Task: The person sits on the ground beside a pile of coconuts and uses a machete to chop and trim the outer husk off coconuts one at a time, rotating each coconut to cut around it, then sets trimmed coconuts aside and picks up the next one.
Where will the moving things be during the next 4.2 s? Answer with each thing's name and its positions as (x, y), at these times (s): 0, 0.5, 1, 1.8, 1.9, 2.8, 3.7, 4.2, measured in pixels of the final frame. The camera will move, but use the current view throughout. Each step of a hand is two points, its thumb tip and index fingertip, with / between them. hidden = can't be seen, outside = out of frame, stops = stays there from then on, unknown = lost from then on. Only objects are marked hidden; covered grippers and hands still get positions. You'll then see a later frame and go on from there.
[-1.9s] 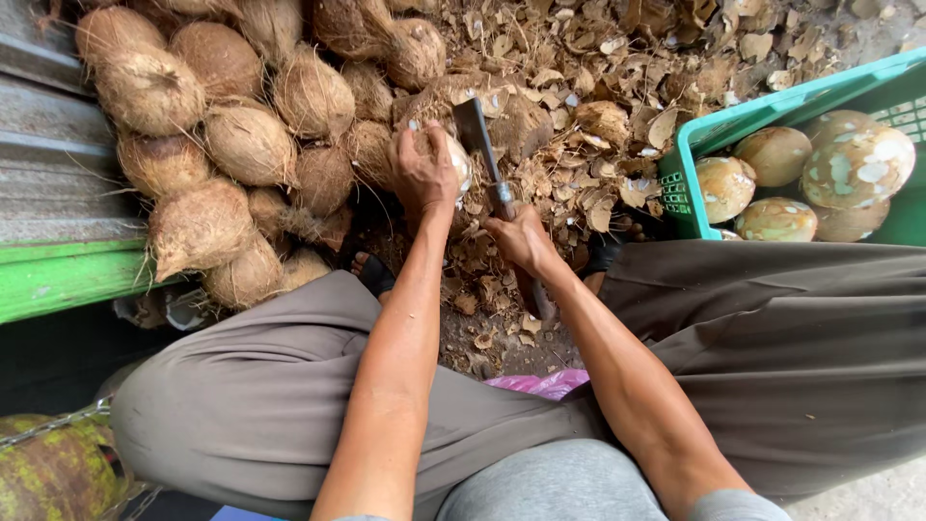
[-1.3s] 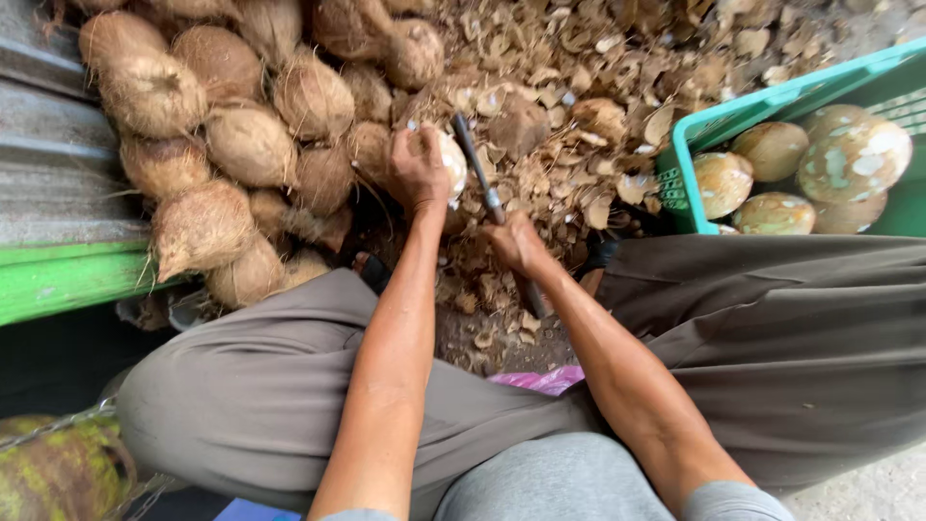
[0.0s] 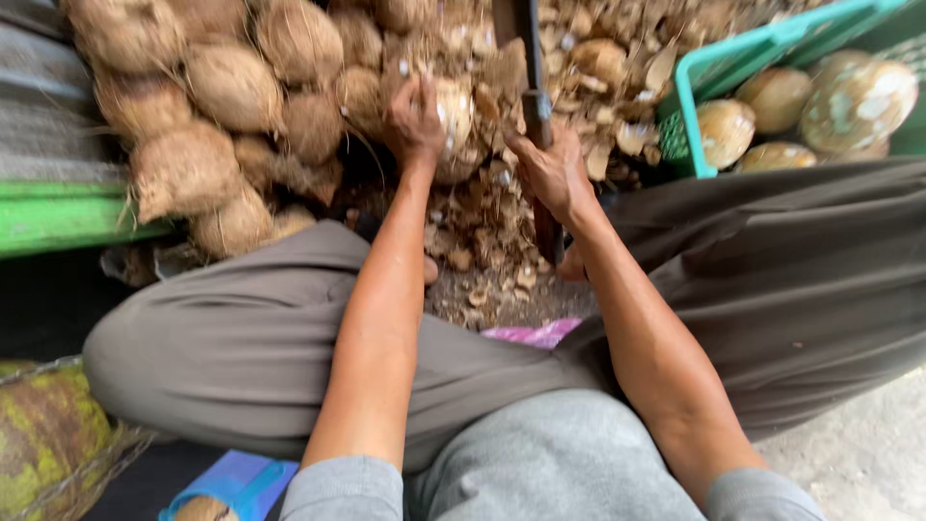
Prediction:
machete with wooden handle: (537, 110) (516, 129) (495, 147) (507, 139) (521, 120) (502, 149) (497, 153) (497, 158)
left hand: (427, 82)/(430, 96) (429, 84)/(433, 94) (427, 84)/(428, 105) (449, 80)/(418, 91) (429, 73)/(415, 105) (426, 75)/(425, 101) (431, 81)/(422, 104) (427, 85)/(424, 107)
right hand: (511, 138)/(533, 159) (489, 145)/(498, 168) (484, 176)/(498, 187) (489, 161)/(498, 178) (501, 149)/(508, 162) (492, 174)/(498, 185) (493, 184)/(500, 174) (492, 188)/(501, 196)

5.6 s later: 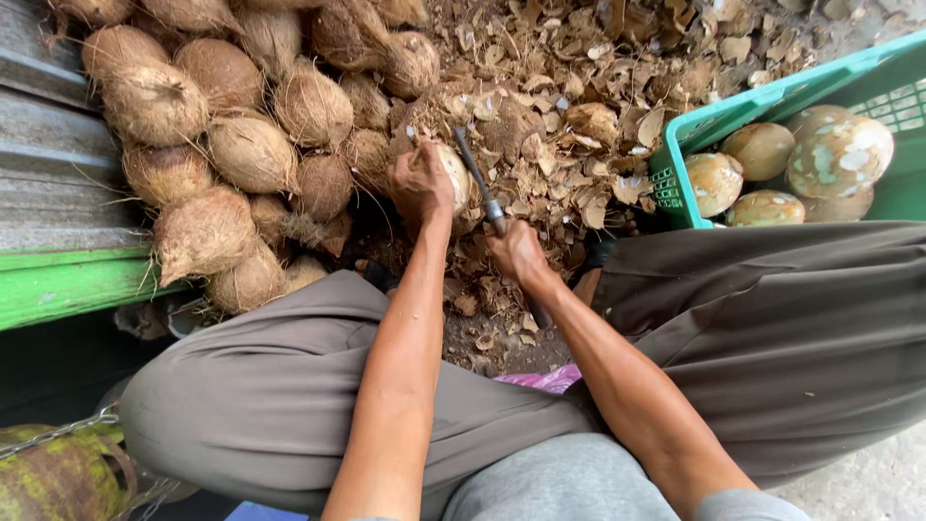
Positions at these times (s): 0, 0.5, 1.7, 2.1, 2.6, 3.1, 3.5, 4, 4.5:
machete with wooden handle: (495, 213) (509, 195) (503, 200) (505, 203) (507, 206) (507, 204) (522, 179) (505, 200) (521, 194)
left hand: (426, 140)/(424, 162) (422, 138)/(420, 159) (438, 132)/(434, 144) (434, 141)/(429, 142) (431, 145)/(425, 147) (468, 149)/(423, 131) (442, 131)/(415, 136) (423, 125)/(417, 146) (426, 130)/(430, 149)
right hand: (495, 238)/(498, 246) (492, 213)/(506, 230) (491, 222)/(501, 233) (494, 224)/(504, 233) (495, 226)/(502, 237) (497, 225)/(498, 235) (504, 205)/(511, 218) (496, 218)/(503, 231) (506, 209)/(521, 221)

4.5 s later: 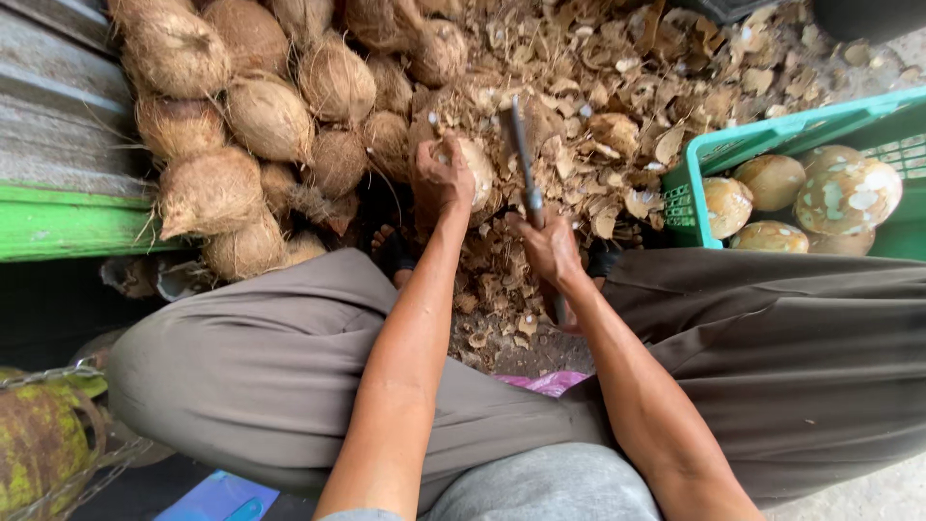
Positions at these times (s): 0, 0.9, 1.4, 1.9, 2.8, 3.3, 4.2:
machete with wooden handle: (532, 200) (513, 205) (520, 202) (516, 209) (520, 200) (551, 190) (523, 195)
left hand: (446, 124)/(446, 145) (448, 138)/(436, 145) (456, 134)/(443, 139) (454, 138)/(444, 139) (458, 137)/(452, 145) (471, 144)/(454, 144) (442, 124)/(431, 139)
right hand: (516, 213)/(529, 227) (499, 222)/(515, 240) (499, 226)/(512, 238) (490, 223)/(508, 237) (502, 227)/(519, 229) (531, 225)/(552, 240) (507, 214)/(523, 220)

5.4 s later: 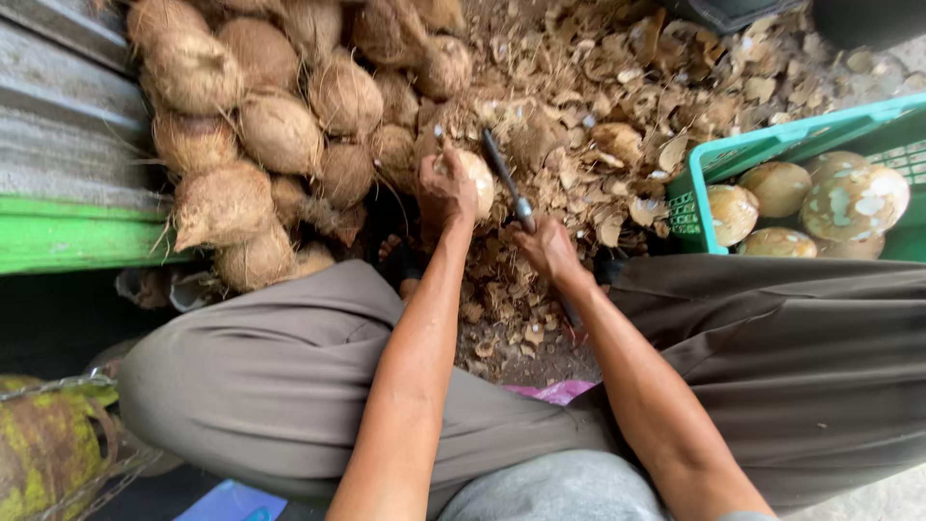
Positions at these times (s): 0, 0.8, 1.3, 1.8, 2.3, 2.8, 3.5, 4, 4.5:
machete with wooden handle: (522, 211) (534, 213) (541, 186) (529, 198) (526, 210) (530, 202) (533, 190) (525, 191) (515, 197)
left hand: (446, 136)/(444, 149) (452, 154)/(452, 161) (460, 156)/(449, 160) (461, 159)/(450, 165) (460, 157)/(445, 148) (454, 153)/(436, 156) (447, 152)/(438, 155) (450, 156)/(440, 157) (444, 157)/(440, 168)
right hand: (517, 224)/(519, 238) (517, 229)/(542, 244) (521, 204)/(532, 227) (518, 223)/(533, 236) (515, 235)/(532, 243) (511, 224)/(525, 242) (510, 209)/(522, 232) (509, 215)/(518, 230) (497, 214)/(512, 231)

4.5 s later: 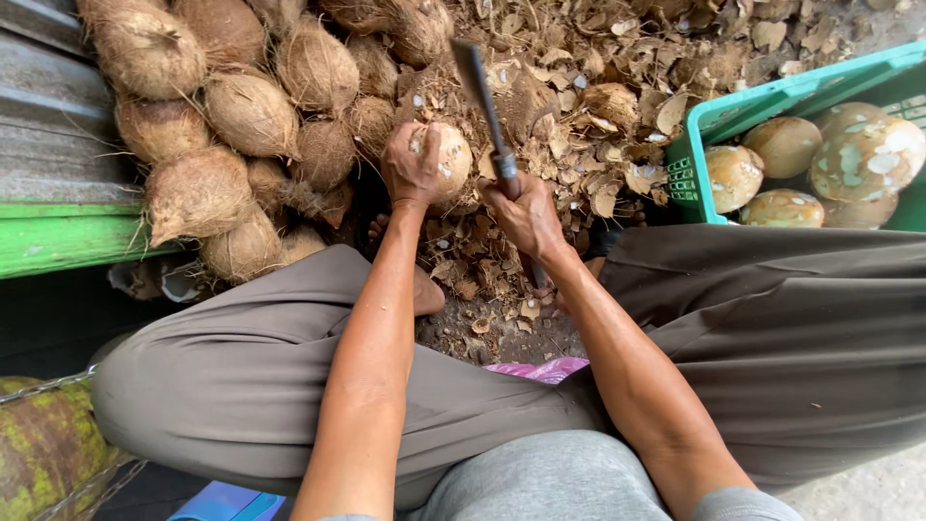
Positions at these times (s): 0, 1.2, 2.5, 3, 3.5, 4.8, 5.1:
machete with wooden handle: (505, 168) (499, 194) (523, 153) (525, 146) (519, 154) (498, 188) (512, 158)
right hand: (487, 187)/(504, 204) (490, 214)/(494, 226) (496, 179)/(505, 197) (498, 175)/(511, 191) (496, 185)/(506, 199) (491, 209)/(498, 215) (492, 181)/(500, 203)

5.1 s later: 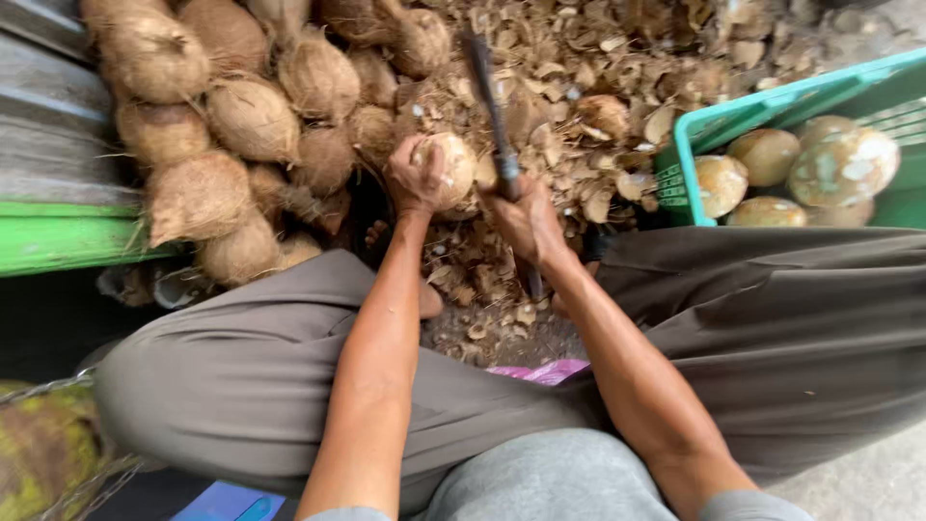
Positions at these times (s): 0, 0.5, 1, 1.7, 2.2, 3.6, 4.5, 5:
pale trimmed coconut: (440, 168) (435, 167) (436, 165) (426, 154) (437, 156) (438, 158) (438, 166) (430, 166)
machete with wooden handle: (508, 168) (497, 190) (515, 171) (496, 178) (503, 177) (503, 186) (521, 168) (522, 163)
left hand: (436, 142)/(426, 136) (432, 142)/(424, 144) (473, 180)/(424, 124) (399, 117)/(410, 147) (424, 119)/(425, 135) (420, 120)/(429, 144) (476, 179)/(420, 116) (425, 130)/(406, 127)
right hand: (489, 190)/(497, 211) (485, 220)/(492, 226) (499, 205)/(518, 201) (487, 202)/(502, 208) (489, 197)/(502, 212) (489, 190)/(500, 214) (503, 198)/(517, 192) (503, 188)/(519, 170)

